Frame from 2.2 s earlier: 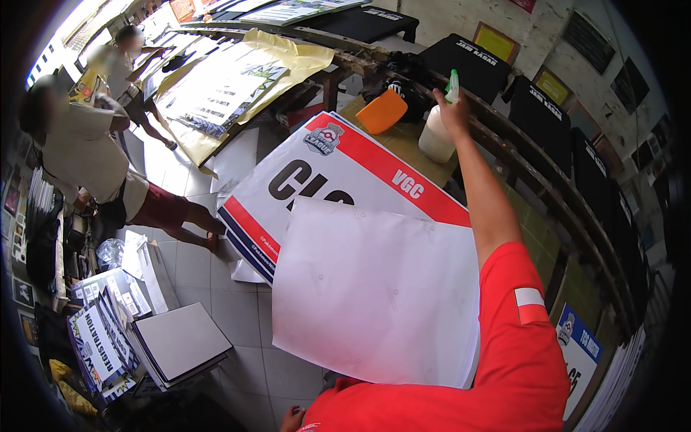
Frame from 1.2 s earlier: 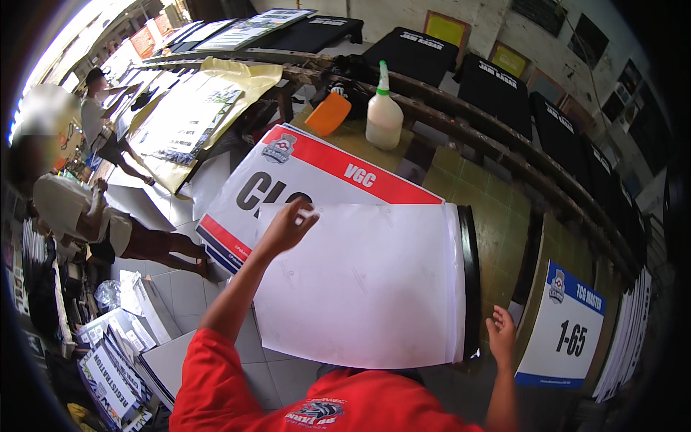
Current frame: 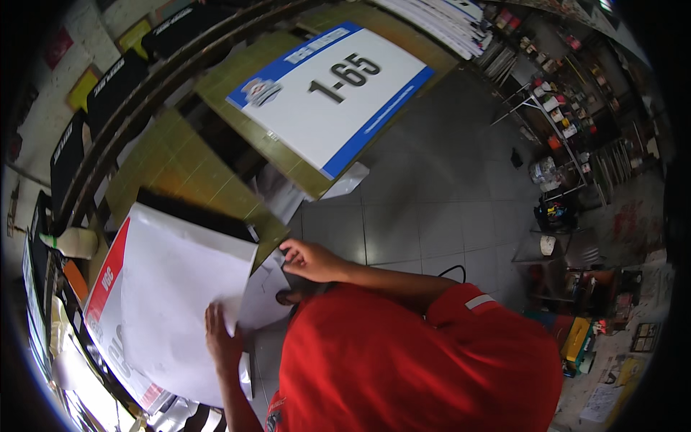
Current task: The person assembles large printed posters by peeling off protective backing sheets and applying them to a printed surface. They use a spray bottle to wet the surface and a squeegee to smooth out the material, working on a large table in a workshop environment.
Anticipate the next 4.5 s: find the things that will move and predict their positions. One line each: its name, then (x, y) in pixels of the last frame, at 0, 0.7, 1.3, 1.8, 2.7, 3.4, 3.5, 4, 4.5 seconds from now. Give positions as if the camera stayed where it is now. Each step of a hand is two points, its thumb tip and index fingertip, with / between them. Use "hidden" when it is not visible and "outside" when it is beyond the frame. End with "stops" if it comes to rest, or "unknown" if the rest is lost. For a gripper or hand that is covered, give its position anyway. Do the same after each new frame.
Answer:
30th Celebration Illustration Exhibition poster: (184, 302) (155, 308) (88, 311) (128, 341) (362, 196) (369, 161) (343, 167) (311, 68) (322, 119)
left hand: (236, 326)/(219, 305) (190, 333)/(181, 318) outside/(105, 428) unknown
right hand: (286, 269)/(282, 249) (383, 268)/(378, 257) (246, 256)/(239, 228) (240, 230)/(233, 210) (544, 167)/(548, 156) (547, 173)/(545, 161) (543, 174)/(540, 162) (446, 73)/(443, 67) (417, 92)/(417, 95)

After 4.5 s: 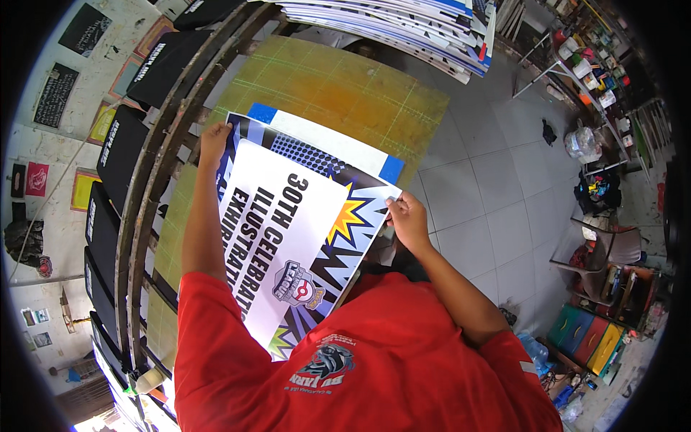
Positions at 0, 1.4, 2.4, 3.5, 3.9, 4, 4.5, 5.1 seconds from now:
30th Celebration Illustration Exhibition poster: (289, 232) (269, 274) (268, 256) (287, 222) (291, 224) stops
left hand: (229, 125)/(232, 131) (149, 188)/(153, 180) (166, 169)/(169, 162) (222, 128)/(225, 127) (224, 127)/(228, 127) (226, 128)/(229, 128) (229, 129)/(230, 135) (230, 131)/(230, 135)
right hand: (386, 203)/(388, 203) (322, 181)/(345, 142) (347, 158)/(346, 126) (395, 206)/(400, 182) (393, 201)/(408, 176) (394, 199)/(409, 173) (397, 195)/(411, 170) (398, 193)/(408, 172)

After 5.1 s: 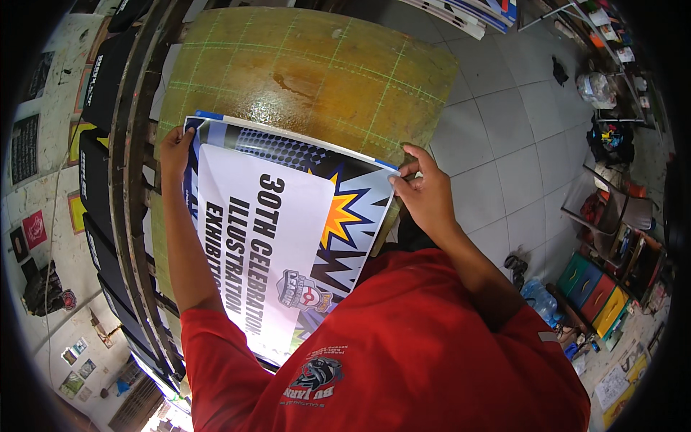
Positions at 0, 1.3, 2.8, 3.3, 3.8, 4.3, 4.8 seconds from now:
30th Celebration Illustration Exhibition poster: (275, 232) (275, 232) (268, 227) (265, 223) (265, 221) (261, 211) (263, 205)
right hand: (393, 180)/(404, 150) (398, 182)/(405, 175) (405, 181)/(411, 183) (407, 184)/(411, 185) (408, 188)/(412, 186) stops

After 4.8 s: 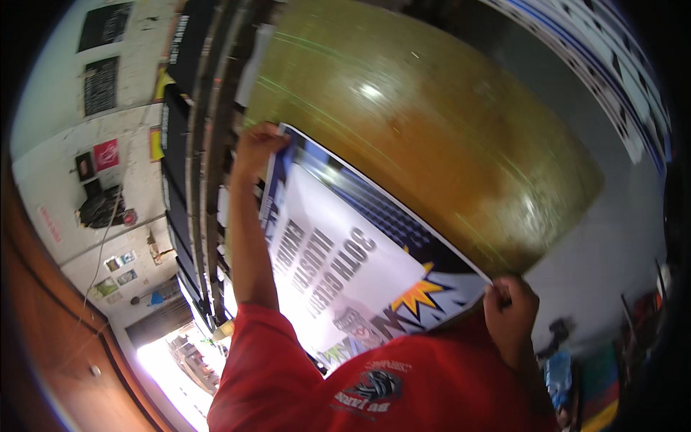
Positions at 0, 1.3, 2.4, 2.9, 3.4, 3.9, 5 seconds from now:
30th Celebration Illustration Exhibition poster: (345, 259) (351, 272) (354, 281) (353, 279) stops
left hand: (284, 141)/(280, 138) (287, 131)/(275, 135) (465, 278)/(480, 256) (468, 263)/(477, 253) (470, 256)/(475, 252) (476, 256)/(472, 256) (473, 264)/(478, 258)
right hand: (490, 289)/(496, 285) (490, 276)/(495, 278) (489, 272)/(495, 273) (493, 272)/(497, 270) (488, 278)/(495, 272) stops

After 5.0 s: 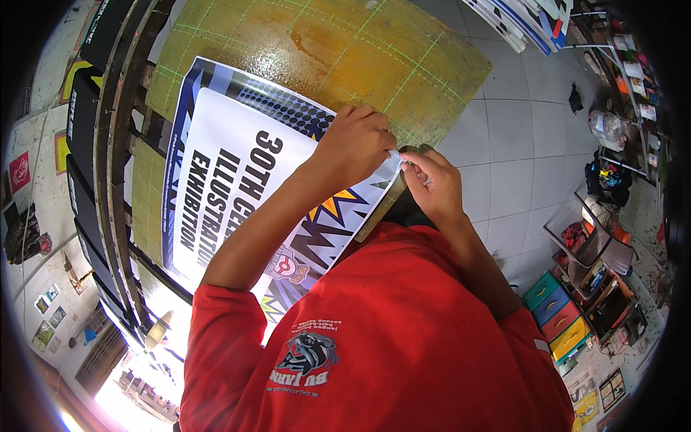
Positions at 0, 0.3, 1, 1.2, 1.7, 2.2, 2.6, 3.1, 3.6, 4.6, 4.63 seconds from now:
30th Celebration Illustration Exhibition poster: (262, 189) (261, 190) (254, 187) (253, 190) (245, 192) (244, 191) (241, 189) (240, 186) (248, 184) (267, 210) (262, 212)
left hand: (385, 154)/(388, 147) (385, 155)/(388, 147) (350, 129)/(352, 127) (333, 120)/(336, 117) (301, 103)/(304, 100) (258, 85)/(261, 79) (220, 73)/(228, 67) (194, 73)/(205, 61) (202, 78)/(196, 62) (379, 197)/(381, 158) (378, 197)/(379, 157)

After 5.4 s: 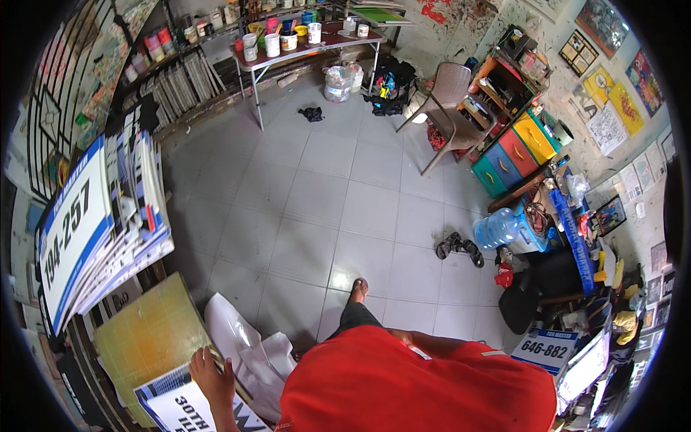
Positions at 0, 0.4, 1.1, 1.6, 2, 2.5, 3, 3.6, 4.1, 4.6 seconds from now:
black cloth: (395, 73) (395, 73) (395, 73) (395, 73) (395, 73) (395, 73) (399, 71) (439, 18) (450, 2) (456, 21)
left hand: (230, 364)/(209, 349) (314, 290)/(310, 287) (299, 159)/(292, 162) (338, 115)/(334, 118) (331, 120)/(325, 128) (412, 83)/(406, 88) (417, 77)/(410, 84) (404, 65)/(398, 68) (411, 21)/(406, 18) (413, 18)/(418, 20)
right hand: (375, 342)/(378, 347) (391, 269)/(385, 288) (390, 178)/(388, 184) (393, 123)/(395, 133) (405, 92)/(409, 97) (397, 74)/(399, 74) (395, 73)/(396, 74) (446, 5)/(446, 8) outside outside

